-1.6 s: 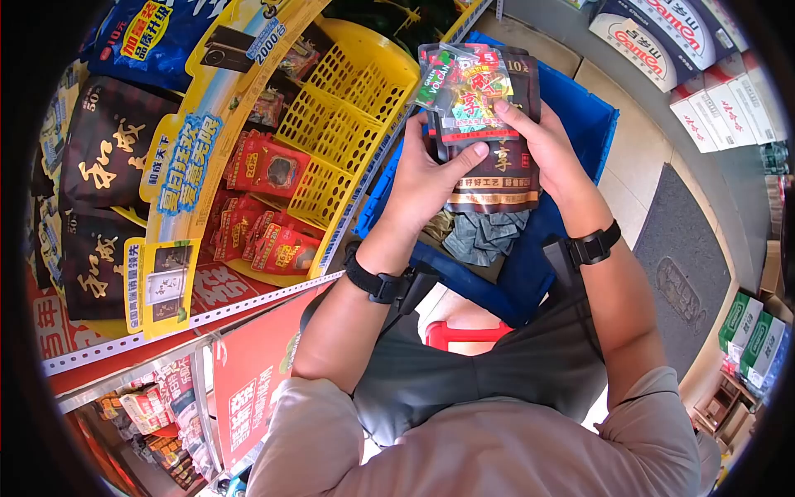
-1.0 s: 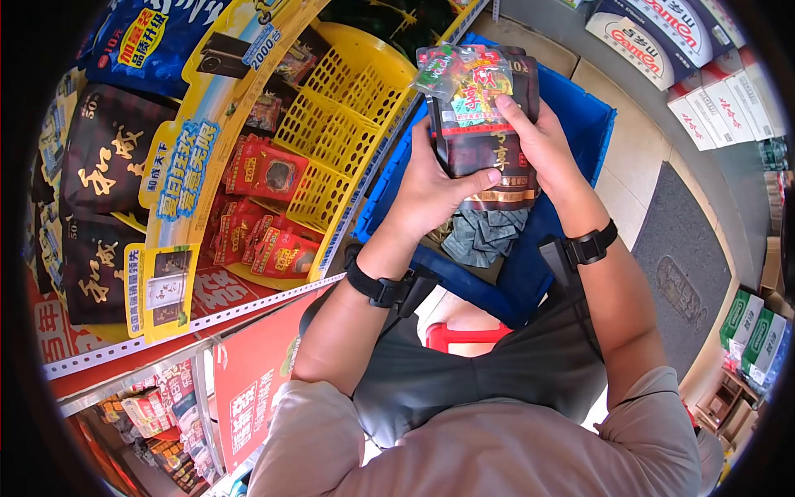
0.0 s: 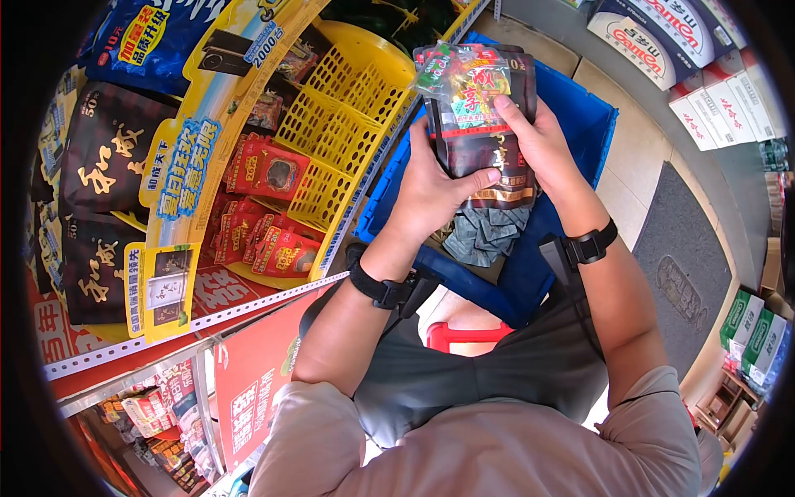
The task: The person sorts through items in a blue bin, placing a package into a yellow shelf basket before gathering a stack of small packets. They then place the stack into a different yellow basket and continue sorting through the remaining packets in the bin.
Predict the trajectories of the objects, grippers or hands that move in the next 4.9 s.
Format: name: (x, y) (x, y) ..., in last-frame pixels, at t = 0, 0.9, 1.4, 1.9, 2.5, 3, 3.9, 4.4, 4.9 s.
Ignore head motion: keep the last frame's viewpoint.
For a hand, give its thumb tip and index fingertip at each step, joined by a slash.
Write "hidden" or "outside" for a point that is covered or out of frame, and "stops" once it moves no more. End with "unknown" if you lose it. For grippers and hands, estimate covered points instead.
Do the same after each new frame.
stack of dark snack pouches with green-labelled packet: (481, 122) (477, 109) (470, 96) (468, 99) (465, 101) (466, 103) (456, 99) (463, 99) (477, 95)
left hand: (500, 174)/(444, 113) (489, 168)/(432, 104) (474, 154)/(421, 92) (475, 151)/(420, 90) (474, 153)/(419, 90) (474, 154)/(419, 93) (454, 143)/(405, 86) (459, 147)/(413, 94) (467, 161)/(417, 106)
right hand: (499, 95)/(491, 90) (503, 93)/(494, 80) (511, 96)/(497, 73) (539, 81)/(498, 64) (525, 97)/(492, 64) (514, 97)/(492, 66) (513, 93)/(485, 73) (517, 90)/(489, 74) (525, 91)/(497, 75)

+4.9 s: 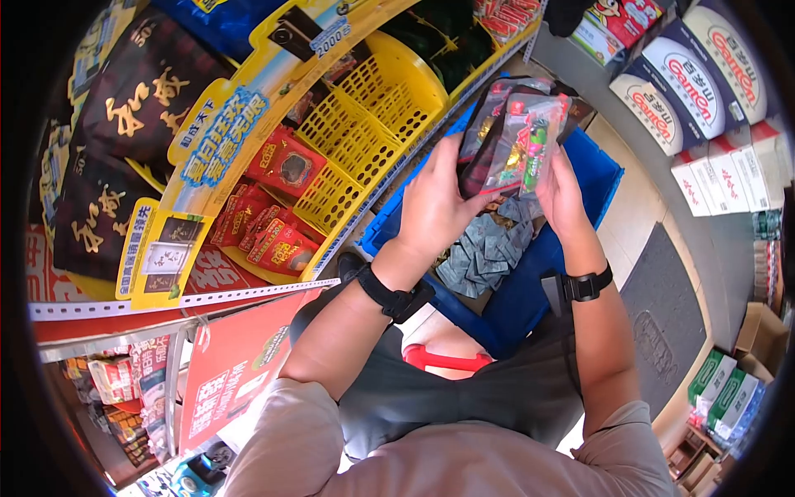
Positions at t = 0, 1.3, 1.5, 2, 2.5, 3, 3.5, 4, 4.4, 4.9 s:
stack of dark snack pouches with green-labelled packet: (513, 139) (502, 143) (501, 145) (506, 149) (507, 151) (503, 151) (498, 152) (496, 156) (495, 160) (496, 175)
left hand: (493, 196)/(461, 137) (484, 202)/(448, 149) (484, 203)/(450, 155) (502, 211)/(470, 163) (503, 212)/(471, 165) (497, 212)/(466, 162) (495, 210)/(459, 157) (500, 212)/(467, 167) (507, 220)/(480, 168) (515, 234)/(485, 182)
right hand: (555, 144)/(531, 124) (537, 150)/(519, 132) (527, 156)/(517, 136) (532, 161)/(525, 137) (530, 163)/(526, 138) unknown

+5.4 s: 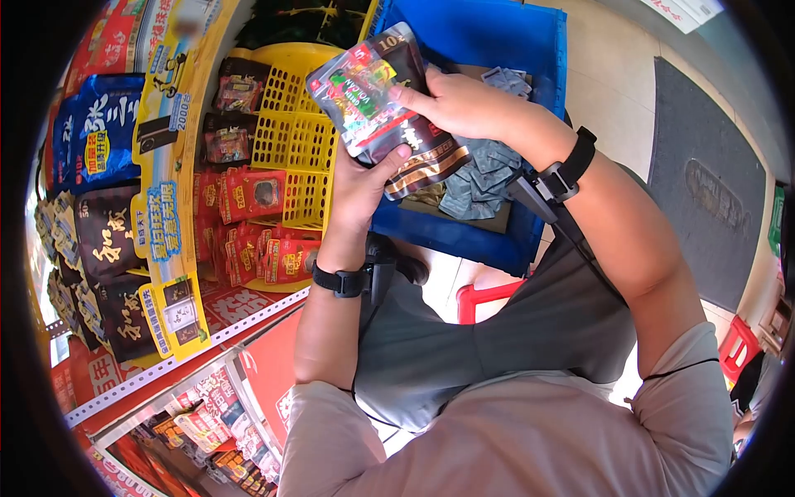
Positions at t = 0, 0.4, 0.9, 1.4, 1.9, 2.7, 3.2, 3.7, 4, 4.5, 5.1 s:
stack of dark snack pouches with green-labelled packet: (383, 109) (338, 100) (252, 83) (260, 84) (258, 82) (271, 89) stops
dark snack pouch with colorful packet: hidden (432, 77) (432, 77) (432, 77) (432, 77) (432, 77) (432, 77) (432, 77) (432, 77) (426, 73) (423, 104)
left hand: (408, 148)/(379, 119) (352, 127)/(343, 110) (267, 84)/(245, 94) (284, 91)/(250, 110) (299, 85)/(291, 75) (324, 107)/(336, 108) (400, 209)/(402, 197) (393, 213)/(395, 198) (407, 215)/(410, 201) (412, 215)/(412, 208) (408, 197)/(381, 170)
right hand: (390, 94)/(431, 91) (412, 75)/(440, 57) (449, 87)/(466, 66) (423, 104)/(437, 84) (419, 118)/(437, 101) (427, 128)/(441, 118) (445, 155)/(437, 139) (426, 106)/(419, 87) (462, 100)/(454, 82) (431, 99)/(426, 84) (414, 97)/(429, 101)

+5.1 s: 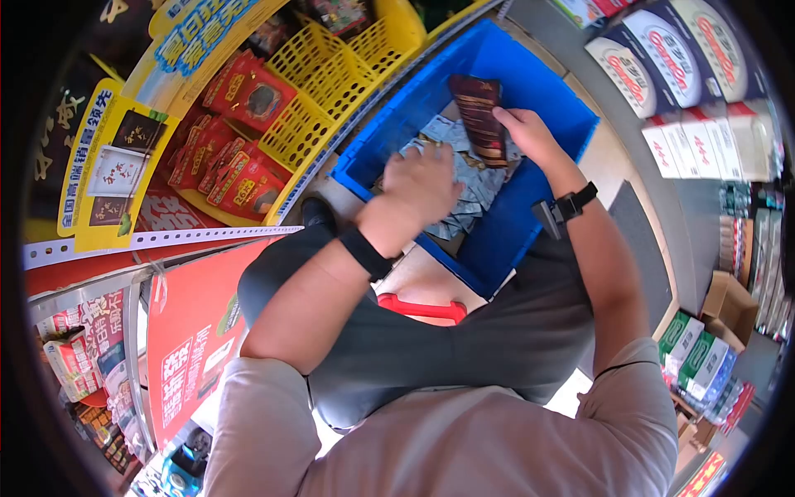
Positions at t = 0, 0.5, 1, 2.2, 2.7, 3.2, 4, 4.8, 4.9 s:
dark snack pouch with colorful packet: (479, 118) (473, 102) (462, 82) (473, 93) (484, 95) (501, 103) (348, 19) (278, 8) (278, 10)
left hand: (461, 185)/(442, 148) (475, 119)/(462, 86) (451, 79)/(447, 63) (471, 97)/(456, 78) (469, 105)/(462, 83) (474, 109)/(469, 89) (347, 32)/(333, 22) (269, 21)/(229, 22) (269, 17)/(224, 24)
right hand: (494, 111)/(491, 120) (490, 131)/(483, 102) (513, 89)/(528, 72) (491, 107)/(507, 92) (496, 107)/(514, 93) (508, 111)/(520, 95) (527, 108)/(536, 90) (502, 117)/(509, 95) (499, 116)/(506, 95)

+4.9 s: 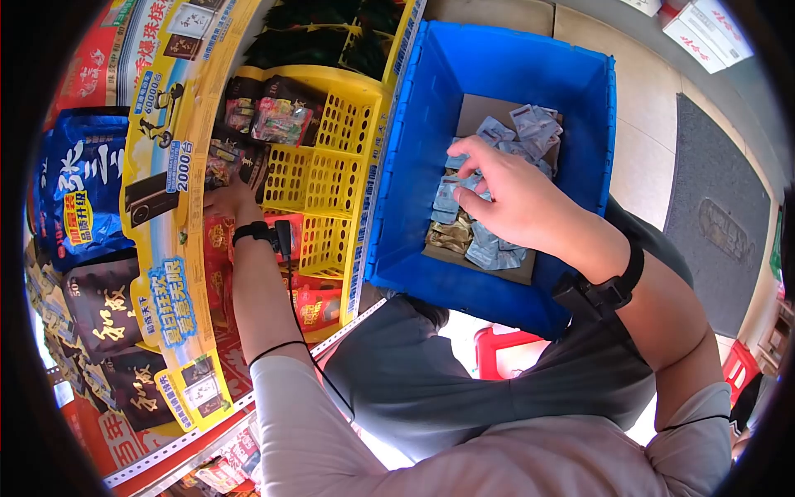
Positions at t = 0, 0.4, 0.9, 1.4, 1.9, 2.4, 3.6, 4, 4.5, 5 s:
dark snack pouch with colorful packet: (234, 162) (231, 163) (231, 163) (231, 162) (235, 163) (233, 165) (242, 188) stops
left hand: (233, 169)/(204, 200) (258, 173)/(255, 150) (255, 175)/(249, 151) (256, 170)/(250, 149) (252, 189)/(243, 150) (258, 186)/(259, 152) (456, 284)/(449, 269) (459, 272)/(451, 258) (465, 277)/(458, 261) (469, 280)/(460, 264)
right hand: (461, 193)/(458, 154) (464, 202)/(462, 167) (462, 205)/(459, 174) (467, 203)/(460, 172) (463, 209)/(459, 180) (456, 210)/(451, 185) (477, 223)/(475, 195) (463, 219)/(462, 199) (464, 229)/(463, 211) (465, 230)/(467, 213)

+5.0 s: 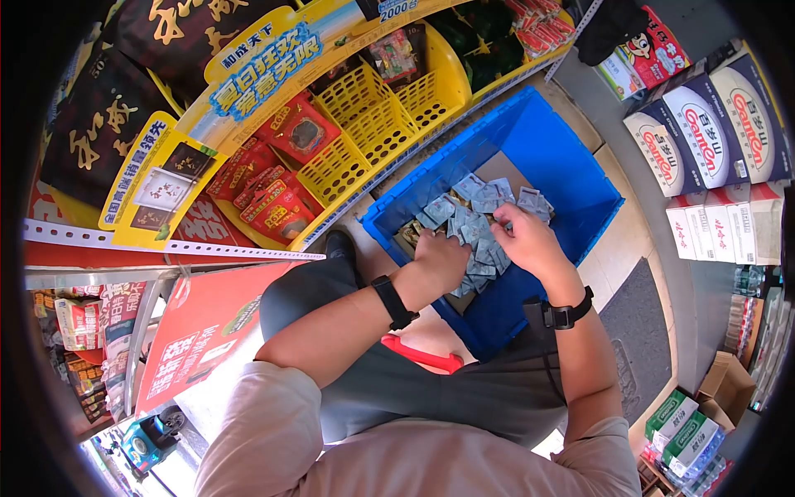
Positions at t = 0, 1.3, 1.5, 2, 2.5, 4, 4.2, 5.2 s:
stack of small white packets: hidden hidden hidden hidden (485, 212) (502, 197) (497, 196) (476, 199)
left hand: (460, 269)/(456, 255) (462, 275)/(459, 260) (463, 277)/(459, 262) (454, 283)/(451, 268) (442, 285)/(441, 269) (492, 187)/(460, 160) (493, 183)/(467, 161) (460, 153)/(475, 148)
right hand: (495, 228)/(500, 218) (500, 231)/(506, 222) (500, 229)/(506, 220) (494, 226)/(499, 218) (483, 220)/(481, 206) (515, 202)/(513, 178) (509, 198)/(501, 180) (489, 200)/(483, 188)

